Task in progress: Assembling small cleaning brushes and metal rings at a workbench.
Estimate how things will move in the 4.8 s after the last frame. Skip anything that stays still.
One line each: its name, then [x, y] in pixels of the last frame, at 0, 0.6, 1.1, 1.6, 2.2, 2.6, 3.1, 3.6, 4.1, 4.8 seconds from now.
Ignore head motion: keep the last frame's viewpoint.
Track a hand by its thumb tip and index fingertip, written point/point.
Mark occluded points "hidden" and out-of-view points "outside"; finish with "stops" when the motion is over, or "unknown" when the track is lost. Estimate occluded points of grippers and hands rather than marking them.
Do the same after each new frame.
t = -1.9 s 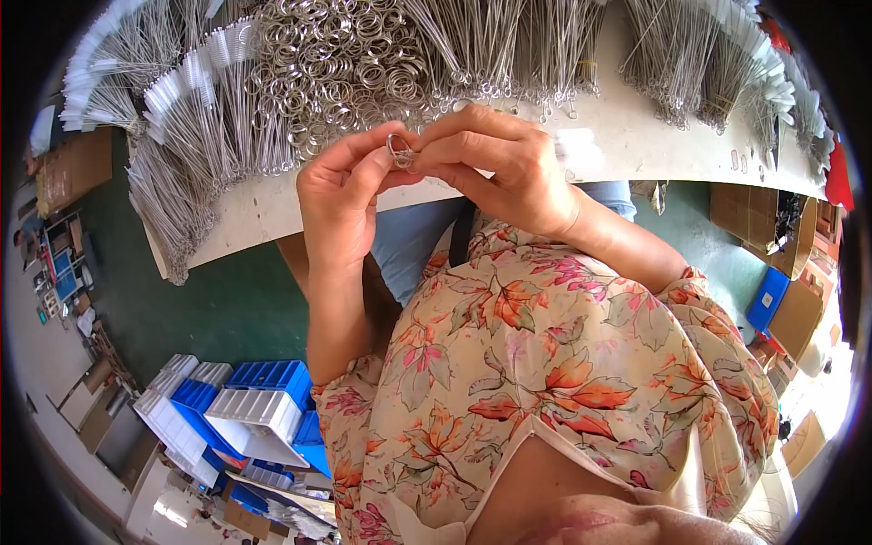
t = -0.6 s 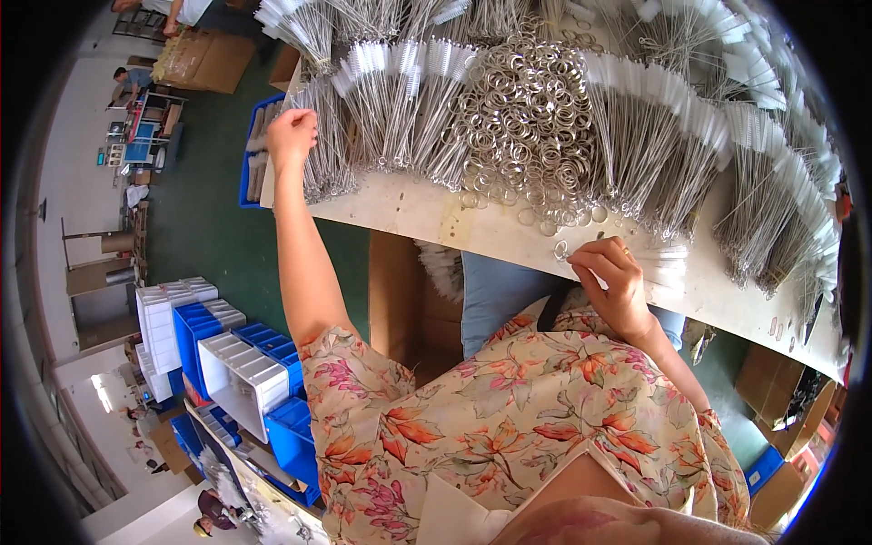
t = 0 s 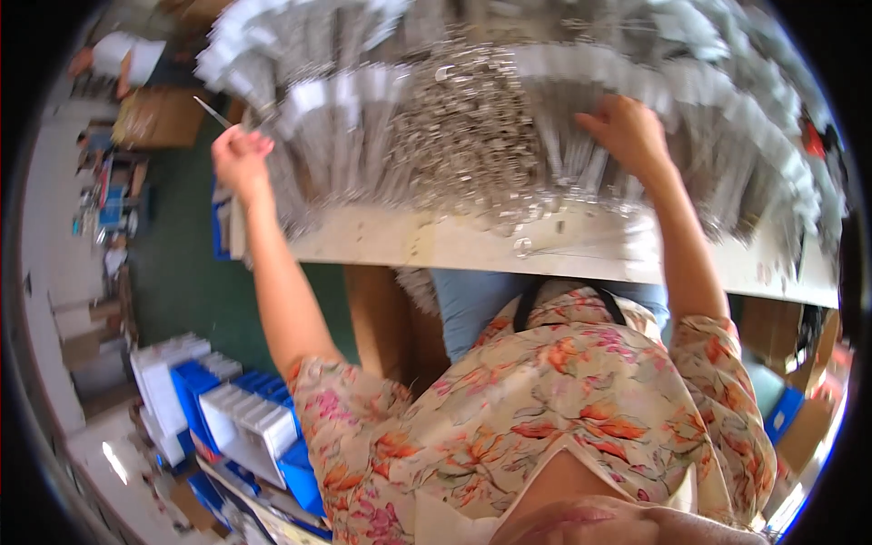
bunch of white cleaning brushes: hidden hidden [710, 105] [791, 234] [828, 209] [553, 127] [618, 166] [584, 211] [730, 292] [574, 272]
left hand: [240, 128]/[242, 127] [318, 134]/[310, 136] [300, 83]/[304, 67] [317, 152]/[331, 149] [427, 149]/[452, 156] [596, 155]/[588, 138] [608, 193]/[623, 179] [577, 222]/[574, 187] [508, 251]/[501, 250] [514, 241]/[534, 229]
right hand: [581, 119]/[604, 121] [601, 116]/[596, 129] [703, 129]/[706, 130] [786, 239]/[783, 238] [827, 214]/[829, 196] [571, 178]/[562, 143] [642, 121]/[622, 117] [585, 210]/[573, 219] [682, 265]/[681, 261] [558, 263]/[548, 264]

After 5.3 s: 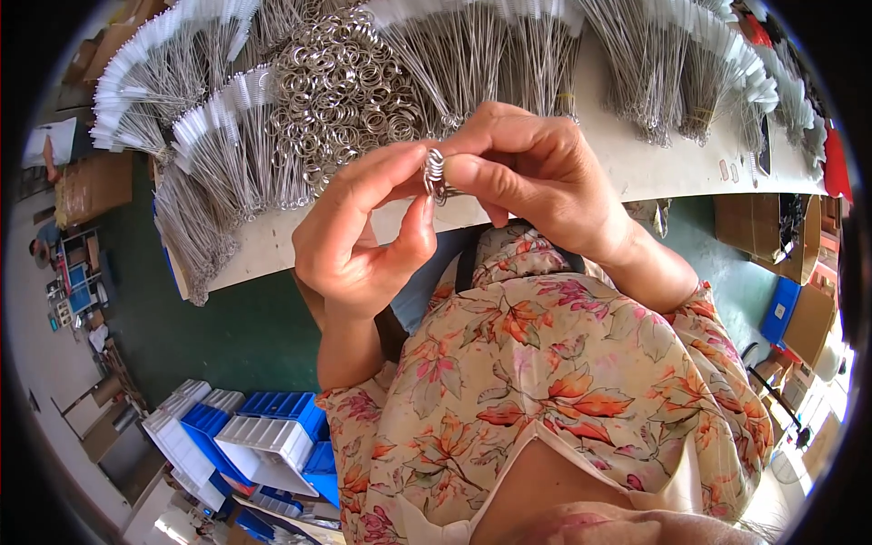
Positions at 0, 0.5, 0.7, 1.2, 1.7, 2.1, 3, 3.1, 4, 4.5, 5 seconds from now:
metal ring with cleaning brushes: [432, 180] [422, 179] [404, 174] [392, 193] [356, 217] [342, 254] hidden hidden hidden hidden hidden
bunch of white cleaning brushes: [456, 184] [468, 200] [443, 213] [435, 221] [388, 254] [273, 322] hidden hidden hidden hidden hidden
left hand: [418, 192]/[409, 151] [415, 171]/[416, 150] [372, 159]/[388, 156] [380, 174]/[394, 168] [324, 204]/[345, 194] [351, 261]/[347, 245] [344, 290]/[343, 291] [249, 290]/[246, 285] [190, 33]/[188, 40] [260, 13]/[249, 27] [251, 18]/[240, 30]
right hand: [455, 169]/[437, 166] [448, 171]/[439, 169] [440, 174]/[431, 172] [421, 188]/[414, 186] [381, 230]/[378, 206] [370, 225]/[360, 244] [437, 176]/[428, 186] [424, 151]/[418, 165] outside unknown

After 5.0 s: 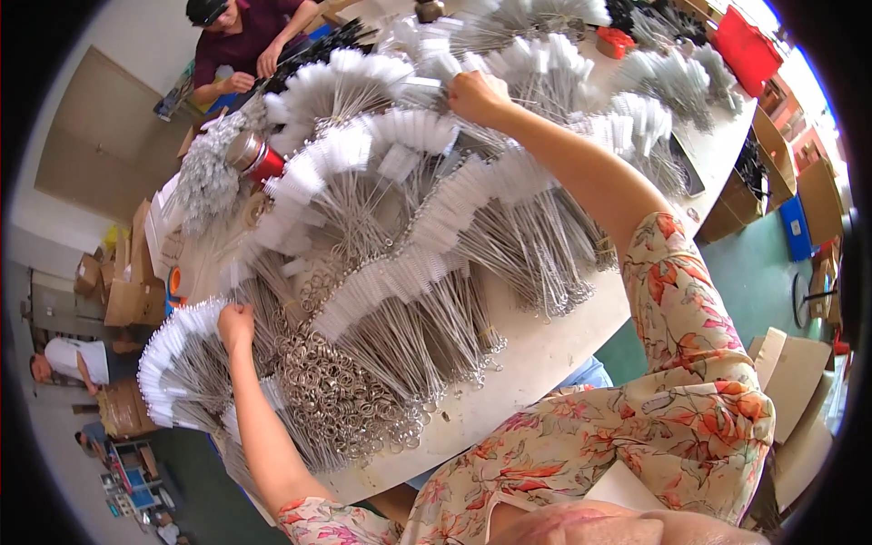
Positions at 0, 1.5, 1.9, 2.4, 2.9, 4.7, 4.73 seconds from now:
bunch of white cleaning brushes: [436, 90] [379, 343] [480, 388] [543, 371] [541, 421] [412, 443] [412, 443]
left hand: [246, 303]/[242, 314] [401, 372]/[395, 363] [461, 396]/[453, 394] [488, 422]/[476, 416] [498, 447]/[485, 446] [401, 462]/[380, 454] [400, 460]/[379, 453]
right hand: [457, 102]/[460, 96] [385, 404]/[366, 379] [440, 339]/[428, 353] [515, 393]/[513, 388] [497, 435]/[509, 444] [403, 463]/[401, 460] [403, 462]/[401, 459]

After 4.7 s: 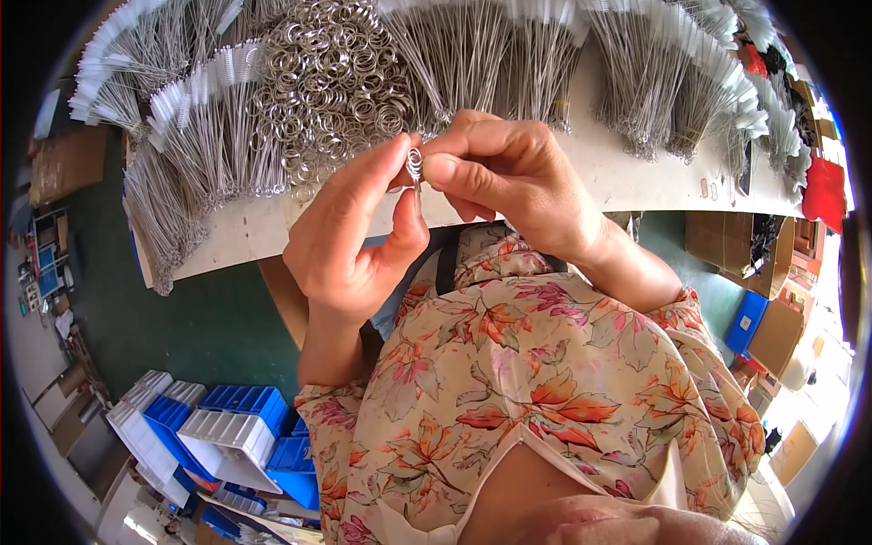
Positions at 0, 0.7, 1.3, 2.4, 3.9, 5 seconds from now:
bunch of white cleaning brushes: [428, 172] [427, 197] [416, 191] [418, 197] [481, 194] [481, 194]
metal ring: [414, 170] [413, 195] [407, 188] [407, 190] [420, 217] [420, 217]
left hand: [408, 181]/[397, 141] [409, 205]/[396, 156] [407, 193]/[397, 154] [404, 203]/[398, 157] [149, 191]/[146, 206] [140, 192]/[142, 201]
right hand: [436, 172]/[419, 175] [440, 193]/[432, 191] [435, 189]/[428, 177] [429, 195]/[422, 190] [438, 12]/[442, 5] [775, 129]/[769, 115]

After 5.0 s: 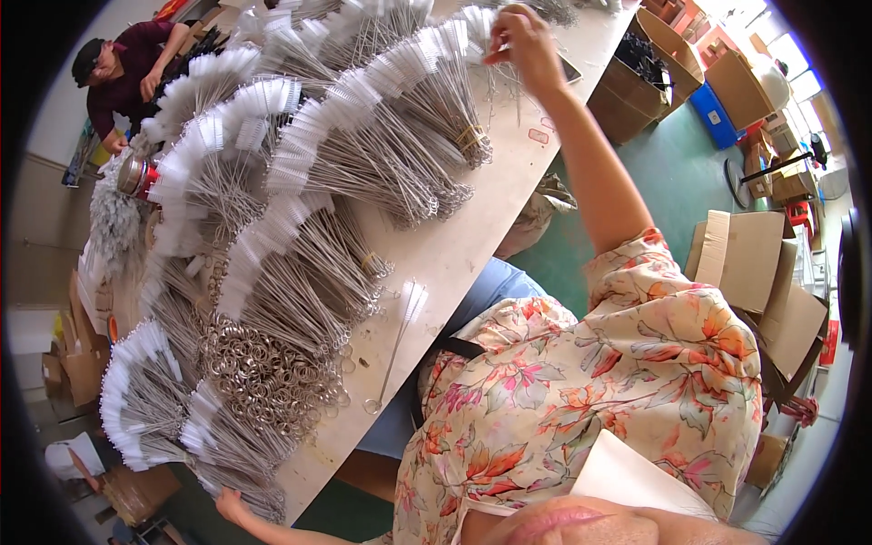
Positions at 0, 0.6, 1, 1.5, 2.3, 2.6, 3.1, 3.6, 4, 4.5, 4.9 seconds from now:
bunch of white cleaning brushes: [398, 341] [398, 341] [398, 341] [398, 341] [398, 341] [401, 339] [406, 336] [362, 406] [365, 395] [347, 405] [346, 402]
metal ring: [372, 406] [372, 406] [372, 406] [372, 406] hidden hidden [368, 401] [325, 430] [318, 425] [304, 437] [308, 429]
bunch of white cleaning brushes: [510, 61] [575, 32] [300, 203] [269, 376] [314, 392] [346, 395] [473, 253] [364, 413] [359, 405] [318, 425] [322, 417]
left hand: [220, 484]/[227, 489] [210, 497]/[205, 489] [270, 382]/[280, 358] [292, 374]/[273, 362] [310, 421]/[216, 372] [359, 407]/[333, 396] [373, 400]/[367, 403] [335, 431]/[328, 423] [336, 422]/[320, 412] [308, 424]/[284, 415] [305, 421]/[298, 412]
right hand: [502, 23]/[488, 19] [565, 37]/[570, 39] [310, 213]/[298, 227] [293, 383]/[256, 351] [320, 387]/[323, 388] [352, 394]/[361, 393] [436, 297]/[427, 296] [364, 409]/[362, 409] [355, 406]/[364, 409] [317, 419]/[318, 417] [324, 418]/[320, 414]

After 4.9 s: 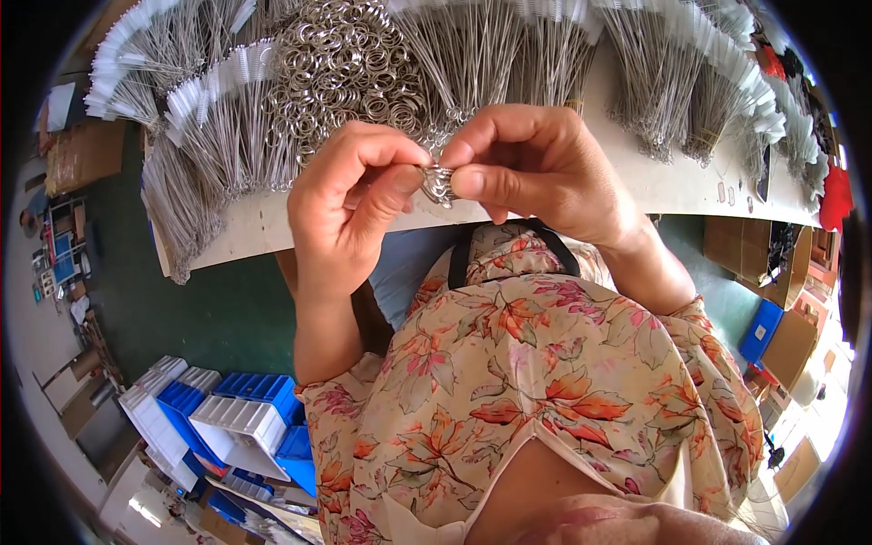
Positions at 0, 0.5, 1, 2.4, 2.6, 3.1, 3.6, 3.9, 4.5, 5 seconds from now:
bunch of white cleaning brushes: [439, 193] [408, 210] [262, 312] hidden hidden hidden hidden hidden hidden hidden
metal ring: [435, 183] [374, 197] [254, 274] hidden hidden hidden hidden hidden hidden hidden
bunch of white cleaning brushes: [447, 184] [403, 206] [271, 314] hidden hidden hidden hidden hidden hidden hidden
few thin wire brushes: hidden hidden hidden hidden hidden outside hidden [236, 38] [242, 132] [307, 14]
left hand: [410, 169]/[412, 150] [341, 194]/[363, 187] [217, 296]/[241, 285] [196, 18]/[190, 26] [220, 13]/[210, 24] outside outside [251, 66]/[269, 57] [258, 155]/[282, 143] [338, 56]/[368, 40]
right hand: [461, 188]/[448, 179] [420, 207]/[408, 197] [337, 250]/[325, 236] outside outside outside outside outside outside/[716, 1] unknown

